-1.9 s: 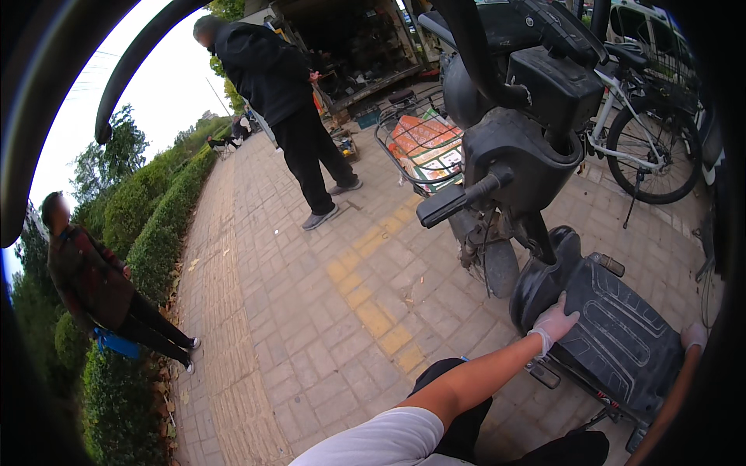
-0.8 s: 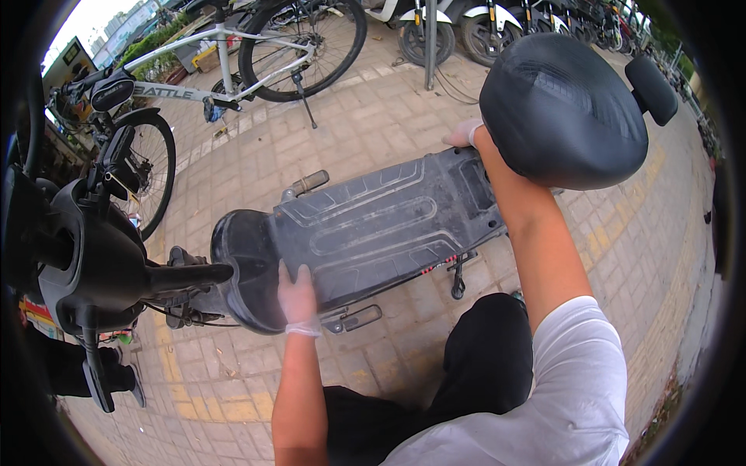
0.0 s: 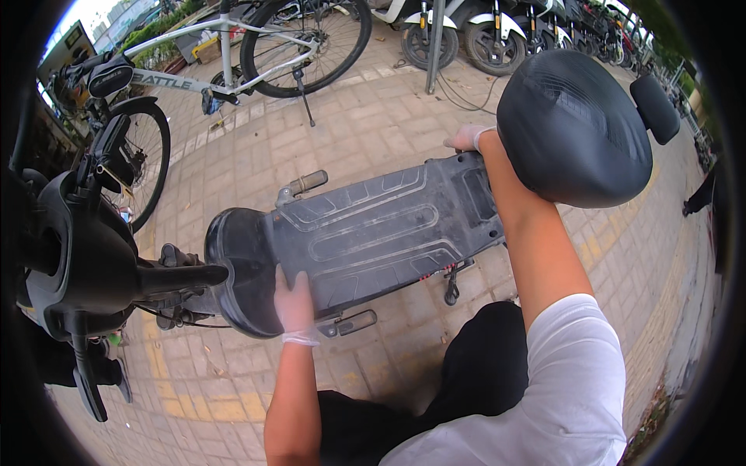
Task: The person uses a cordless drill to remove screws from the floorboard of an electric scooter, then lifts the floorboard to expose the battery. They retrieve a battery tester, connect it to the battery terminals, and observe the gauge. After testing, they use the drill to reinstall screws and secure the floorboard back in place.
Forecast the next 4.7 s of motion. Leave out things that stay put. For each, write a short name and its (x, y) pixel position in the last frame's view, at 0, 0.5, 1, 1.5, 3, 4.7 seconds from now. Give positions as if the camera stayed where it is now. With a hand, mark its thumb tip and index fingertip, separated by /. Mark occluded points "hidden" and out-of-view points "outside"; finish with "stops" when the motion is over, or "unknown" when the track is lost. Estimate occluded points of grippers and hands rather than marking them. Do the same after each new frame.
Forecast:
teal cordless drill: hidden (514, 311) (514, 311) (504, 316) (485, 182) (494, 183)
left hand: (299, 273)/(279, 263) (295, 270)/(287, 261) (277, 265)/(278, 264) (270, 261)/(272, 260) (291, 254)/(289, 256) (278, 257)/(281, 257)
right hand: (444, 145)/(458, 152) (441, 136)/(461, 138) (532, 286)/(534, 284) (498, 335)/(513, 319) (481, 136)/(477, 147) (472, 142)/(471, 145)

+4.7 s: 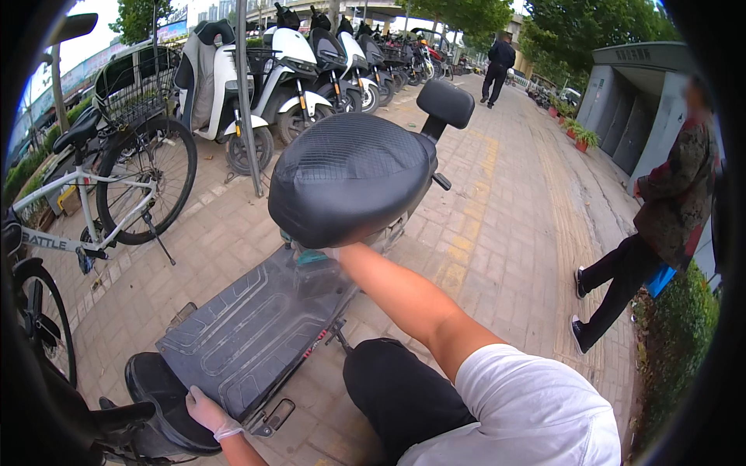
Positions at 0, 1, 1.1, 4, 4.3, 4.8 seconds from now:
dark gray scooter floorboard panel: (254, 326) (255, 336) (254, 337) outside hidden hidden
teal cordless drill: (309, 253) (350, 283) (359, 288) hidden hidden hidden
right hand: (285, 229)/(288, 231) (345, 303)/(336, 255) (358, 308)/(347, 257) (388, 338)/(368, 322) outside (279, 381)/(265, 371)

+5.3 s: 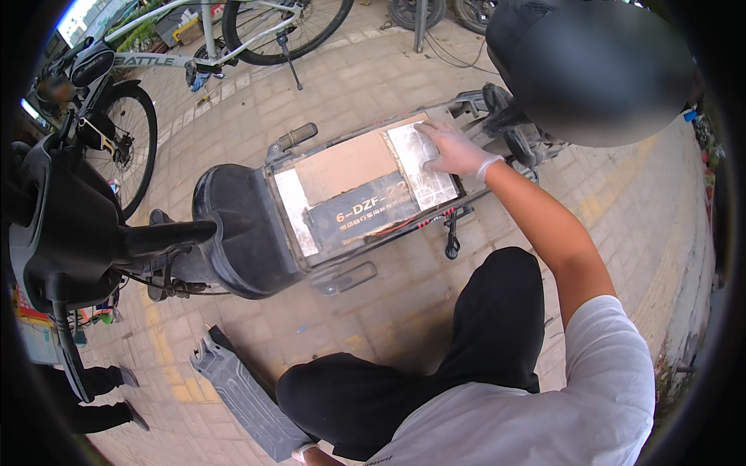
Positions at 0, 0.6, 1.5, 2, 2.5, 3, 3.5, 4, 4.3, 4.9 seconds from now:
dark gray scooter floorboard panel: (248, 396) (258, 379) (256, 371) stops
large printed cardboard sheet: (373, 184) (370, 189) (380, 190) (429, 302) (412, 295) (411, 285) stops
small white-taped cardboard piece: (296, 212) (296, 212) (296, 212) (296, 212) (296, 212) (296, 212) (302, 210) (301, 210) (304, 208) (404, 319)
left hand: (289, 437)/(298, 427) (299, 421)/(308, 412) (363, 255)/(349, 199) (388, 355)/(397, 307) (383, 325)/(388, 292) (391, 321)/(388, 285) (417, 354)/(404, 316) (403, 346)/(383, 306) (407, 344)/(388, 303) (426, 379)/(413, 344)
right hand: (429, 167)/(419, 126) (424, 156)/(391, 120) (422, 150)/(401, 130) (466, 274)/(446, 257) (441, 271)/(431, 256) (443, 270)/(434, 252) (315, 218)/(329, 206) (312, 216)/(321, 217) (328, 208)/(331, 207) (416, 303)/(419, 299)

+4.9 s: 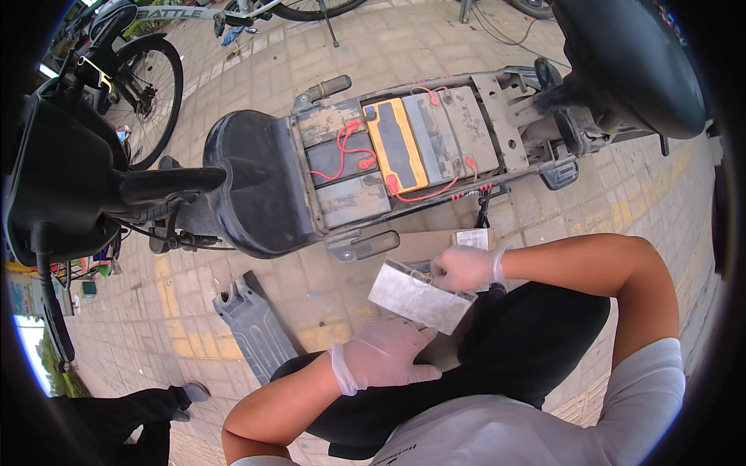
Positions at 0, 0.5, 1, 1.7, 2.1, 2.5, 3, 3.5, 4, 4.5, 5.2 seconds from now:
small white-taped cardboard piece: (421, 297) (365, 306) stops
left hand: (436, 370)/(428, 328) (415, 350)/(392, 332) (422, 329)/(408, 319) outside outside outside outside (82, 338)/(90, 346) (54, 209)/(58, 212) (70, 181)/(72, 186) (74, 145)/(76, 147)
right hand: (437, 282)/(441, 279) (441, 316)/(453, 301) (440, 281)/(454, 276) (618, 367)/(616, 362) (580, 423)/(584, 413) outside (98, 288)/(111, 283) (90, 210)/(97, 212) (106, 158)/(107, 164) (90, 70)/(94, 70) (113, 72)/(113, 73)

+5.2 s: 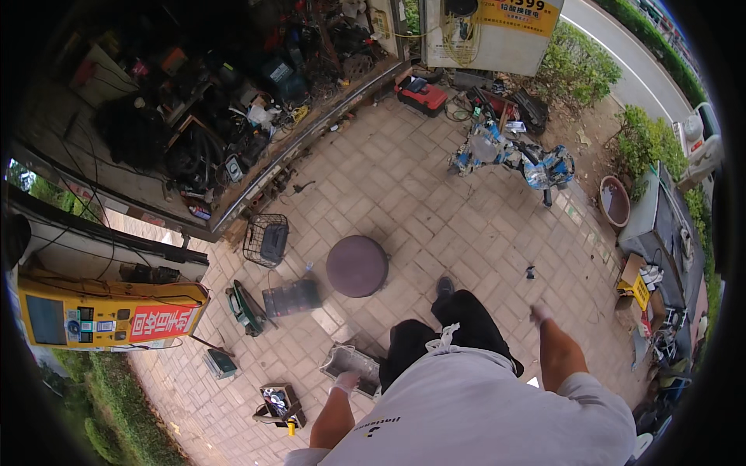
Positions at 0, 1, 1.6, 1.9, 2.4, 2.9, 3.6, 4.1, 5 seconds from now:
gray analog battery tester with leads: (234, 169) (234, 169) (241, 173) (236, 169) (225, 222) (238, 398) outside outside outside
left hand: (362, 366)/(361, 370) (318, 268)/(329, 270) (358, 220)/(374, 218) (396, 193)/(410, 187) (450, 225)/(454, 214) (308, 415)/(310, 402) outside outside outside
right hand: (527, 305)/(526, 310) (278, 157)/(282, 159) (250, 179)/(257, 178) (243, 169)/(253, 170) (229, 211)/(235, 213) (233, 372)/(242, 374) outside/(251, 463) outside outside

